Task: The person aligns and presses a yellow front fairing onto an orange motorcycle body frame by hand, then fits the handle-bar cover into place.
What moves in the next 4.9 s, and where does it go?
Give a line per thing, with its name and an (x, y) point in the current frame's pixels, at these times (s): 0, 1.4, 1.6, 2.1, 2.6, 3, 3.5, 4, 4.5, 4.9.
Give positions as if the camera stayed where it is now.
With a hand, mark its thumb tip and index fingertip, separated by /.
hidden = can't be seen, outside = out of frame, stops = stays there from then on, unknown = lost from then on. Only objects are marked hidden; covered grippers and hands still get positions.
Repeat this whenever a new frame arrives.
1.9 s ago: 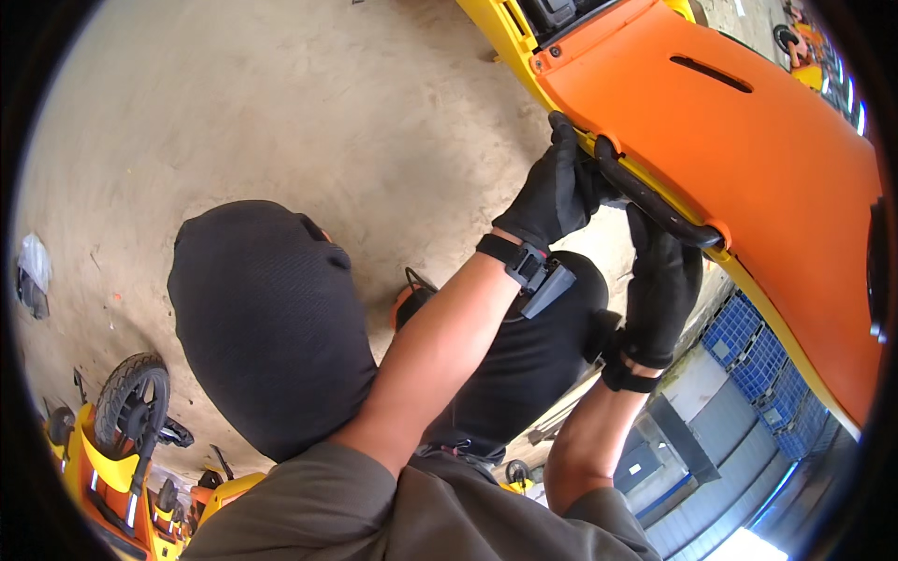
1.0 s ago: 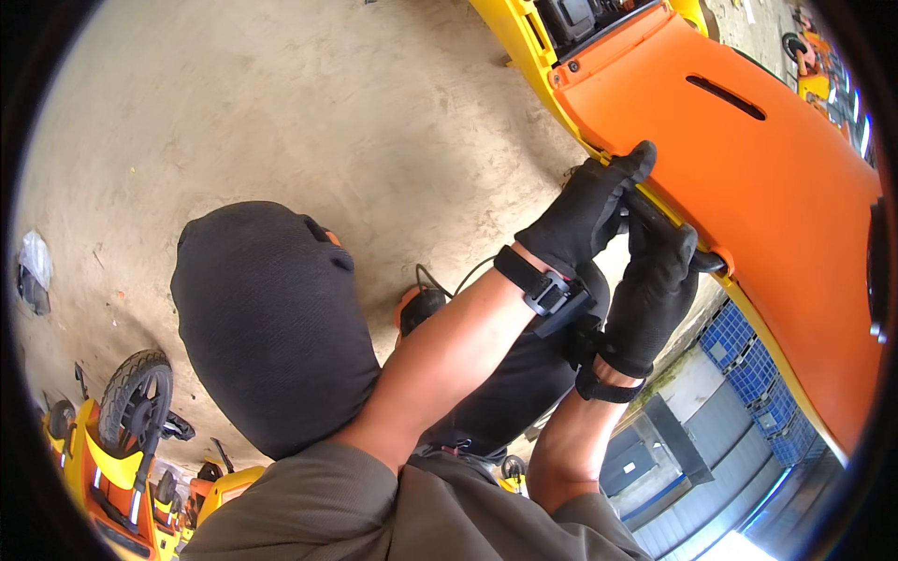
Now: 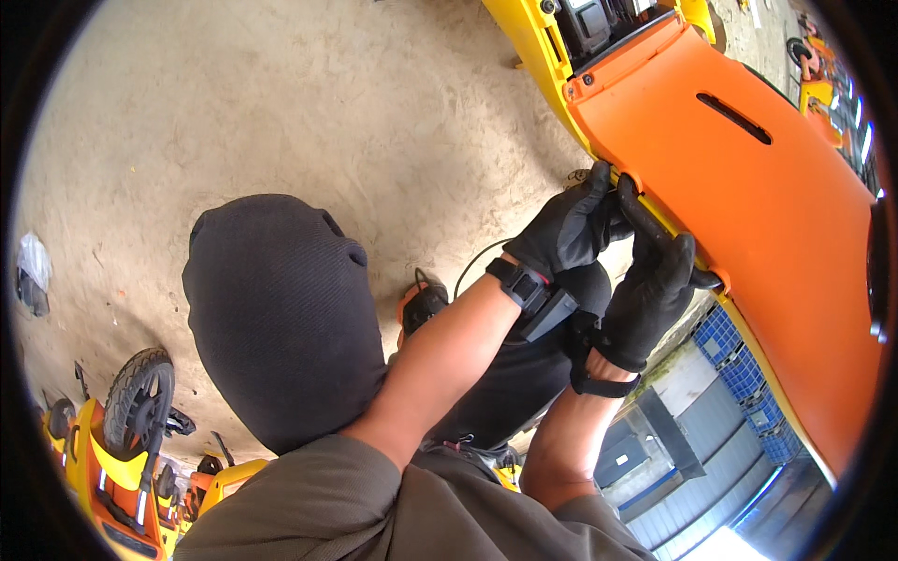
yellow front fairing: (769, 379) (772, 381) (771, 384) (765, 349) (752, 254) hidden hidden (740, 359) (577, 380) (592, 369)
left hand: (592, 155)/(637, 165) (643, 142)/(657, 162) (643, 143)/(660, 148) (625, 119)/(606, 111) (664, 251)/(697, 162) (681, 230)/(682, 189) (693, 221)/(700, 152) (619, 208)/(651, 171) (563, 190)/(600, 150) (579, 193)/(614, 150)
right hand: (673, 244)/(685, 237) (676, 234)/(679, 228) (666, 233)/(676, 228) (636, 223)/(654, 211) (625, 190)/(645, 185) (595, 143)/(561, 117) (579, 133)/(573, 57) (568, 145)/(565, 61) (580, 159)/(552, 75) (580, 146)/(597, 97)

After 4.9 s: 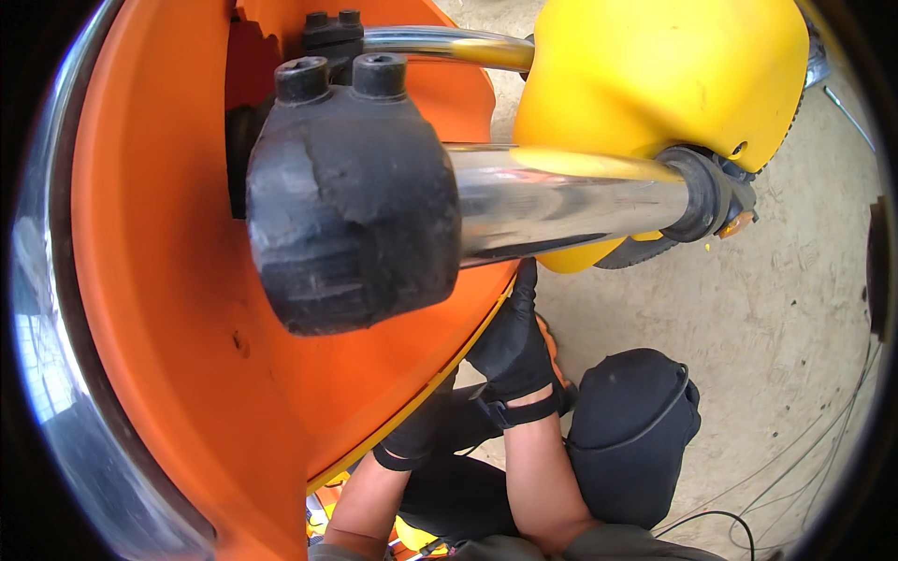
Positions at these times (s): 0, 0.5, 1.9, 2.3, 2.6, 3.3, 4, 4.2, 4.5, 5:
yellow front fairing: (386, 428) (377, 421) (291, 218) (416, 152) outside (772, 43) outside outside (732, 53) outside
left hand: (453, 341)/(428, 314) (458, 340)/(431, 319) (493, 302)/(449, 285) (498, 288)/(446, 260) (515, 297)/(497, 262) (478, 234)/(513, 191) (462, 242)/(500, 200) (465, 243)/(494, 207) (472, 248)/(504, 208) (450, 289)/(417, 262)
right hand: (529, 262)/(468, 251) (532, 258)/(467, 240) (529, 269)/(504, 231) (528, 256)/(516, 222) (549, 249)/(553, 213) (598, 217)/(591, 184) (570, 251)/(561, 217) (548, 266)/(538, 220) (531, 279)/(525, 231) (518, 267)/(521, 219)

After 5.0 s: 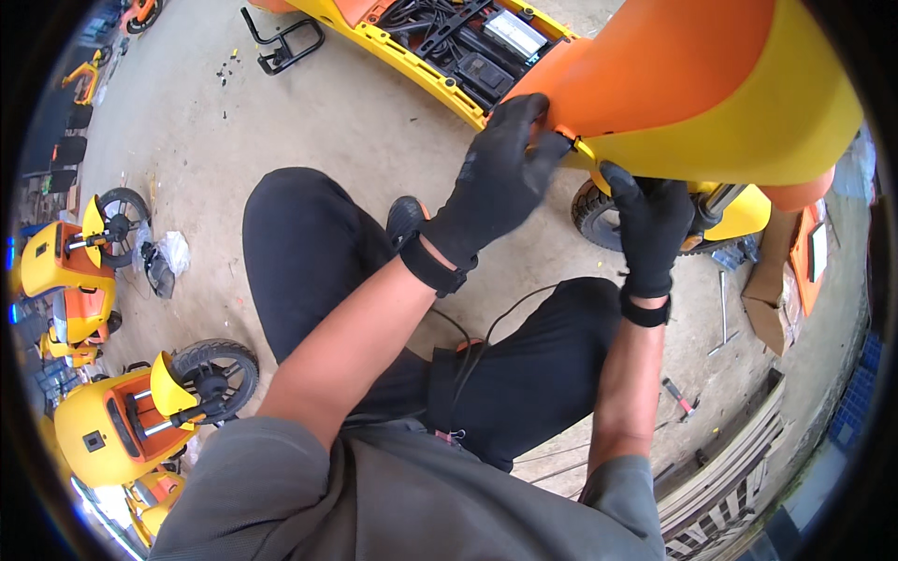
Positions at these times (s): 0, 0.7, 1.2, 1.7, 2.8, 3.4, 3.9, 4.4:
yellow front fairing: (779, 119) (800, 116) (745, 104) outside hidden hidden hidden hidden
left hand: (556, 135)/(524, 96) (566, 156)/(562, 115) (583, 173)/(568, 113) (567, 158)/(574, 109) (558, 141)/(550, 96) (562, 165)/(562, 120) (659, 47)/(565, 66) (563, 135)/(512, 151)
right hand: (612, 167)/(634, 152) (629, 189)/(645, 155) (619, 178)/(636, 140) (608, 176)/(619, 153) (598, 153)/(607, 140) (576, 165)/(583, 139) (542, 369)/(533, 373) (657, 394)/(647, 393)

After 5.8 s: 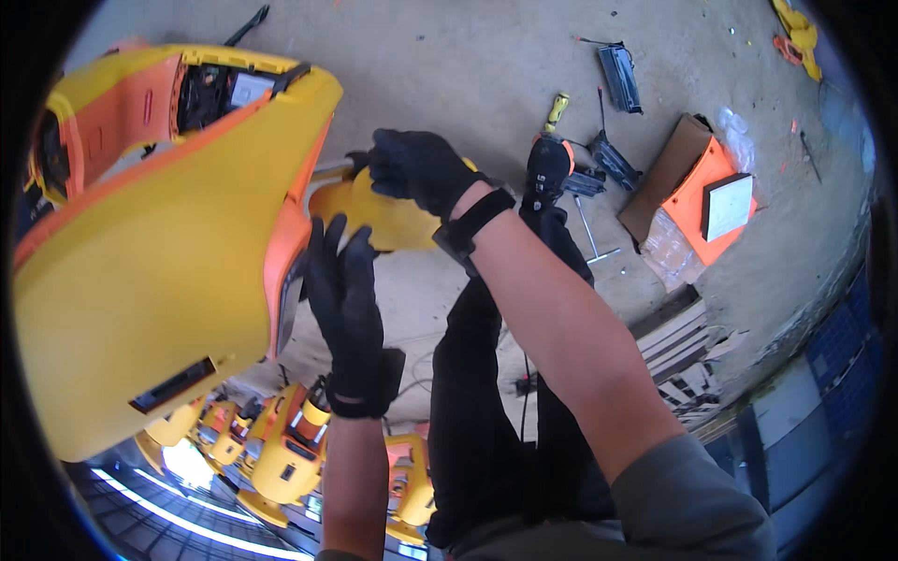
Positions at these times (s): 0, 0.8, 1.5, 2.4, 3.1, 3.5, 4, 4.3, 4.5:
yellow front fairing: (161, 288) (192, 276) (206, 264) hidden (48, 242) (216, 190) (191, 309) (173, 322) (169, 347)
left hand: (359, 246)/(331, 216) (351, 185)/(353, 167) (361, 159)/(372, 151) (324, 127)/(306, 161) (311, 216)/(282, 220) (332, 232)/(297, 227) (339, 286)/(308, 244) (336, 287)/(310, 248) (335, 299)/(308, 261)
right hand: (376, 127)/(372, 147) (322, 77)/(319, 67) (325, 96)/(294, 89) (258, 78)/(223, 77) (352, 197)/(303, 203) (277, 67)/(269, 65) (277, 145)/(208, 122) (296, 147)/(225, 129) (310, 157)/(246, 127)

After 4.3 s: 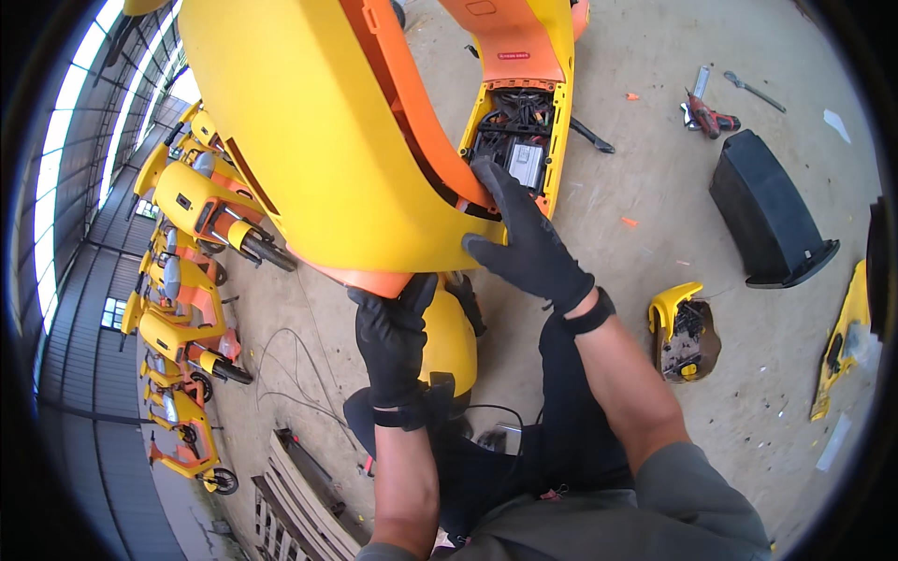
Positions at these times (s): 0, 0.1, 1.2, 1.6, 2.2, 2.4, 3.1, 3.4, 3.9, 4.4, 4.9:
yellow front fairing: (316, 140) (294, 139) (273, 186) (273, 183) (239, 201) (260, 181) (349, 212) (431, 182) (422, 71) (473, 111) (355, 183)
left hand: (357, 290)/(387, 259) (347, 293)/(376, 258) (306, 295)/(358, 258) (312, 289)/(358, 254) (304, 306)/(341, 271) (305, 292)/(333, 259) (330, 265)/(368, 233) (435, 249)/(441, 235) (488, 234)/(461, 226) (499, 232)/(472, 225) (481, 250)/(470, 246)
right hand: (469, 242)/(483, 172) (462, 256)/(484, 194) (467, 249)/(487, 185) (469, 255)/(488, 186) (461, 231)/(464, 182) (472, 218)/(476, 171) (446, 216)/(439, 173) (510, 167)/(503, 144) (554, 142)/(541, 127) (549, 145)/(533, 137) (504, 164)/(499, 161)

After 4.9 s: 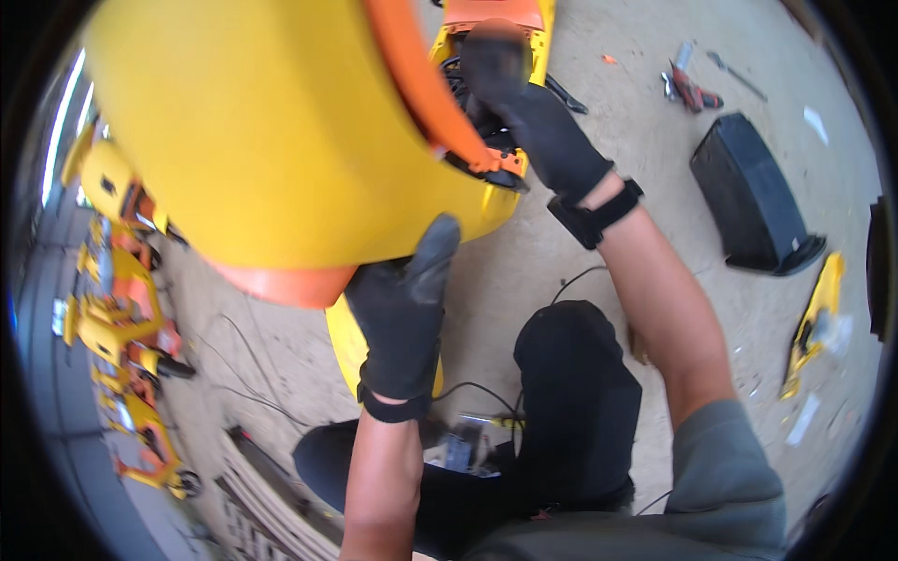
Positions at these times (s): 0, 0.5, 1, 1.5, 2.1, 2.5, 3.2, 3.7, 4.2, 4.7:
yellow front fairing: (267, 133) (151, 159) (128, 185) (198, 136) (254, 104) (261, 97) (258, 105) (239, 83) (267, 146) (235, 95)
left hand: (450, 226)/(433, 220) (419, 245)/(403, 229) (423, 253)/(410, 233) (430, 245)/(425, 229) (461, 248)/(452, 228) (454, 238)/(439, 205) (452, 219)/(434, 197) (436, 239)/(431, 235) (449, 246)/(443, 240) (420, 247)/(425, 237)
right hand: (479, 109)/(471, 106) (383, 100)/(389, 115) (403, 108)/(398, 106) (365, 109)/(362, 96) (390, 63)/(371, 90) (388, 58)/(372, 82) (403, 42)/(381, 66) (415, 32)/(394, 81) (477, 177)/(471, 90) (467, 162)/(465, 101)

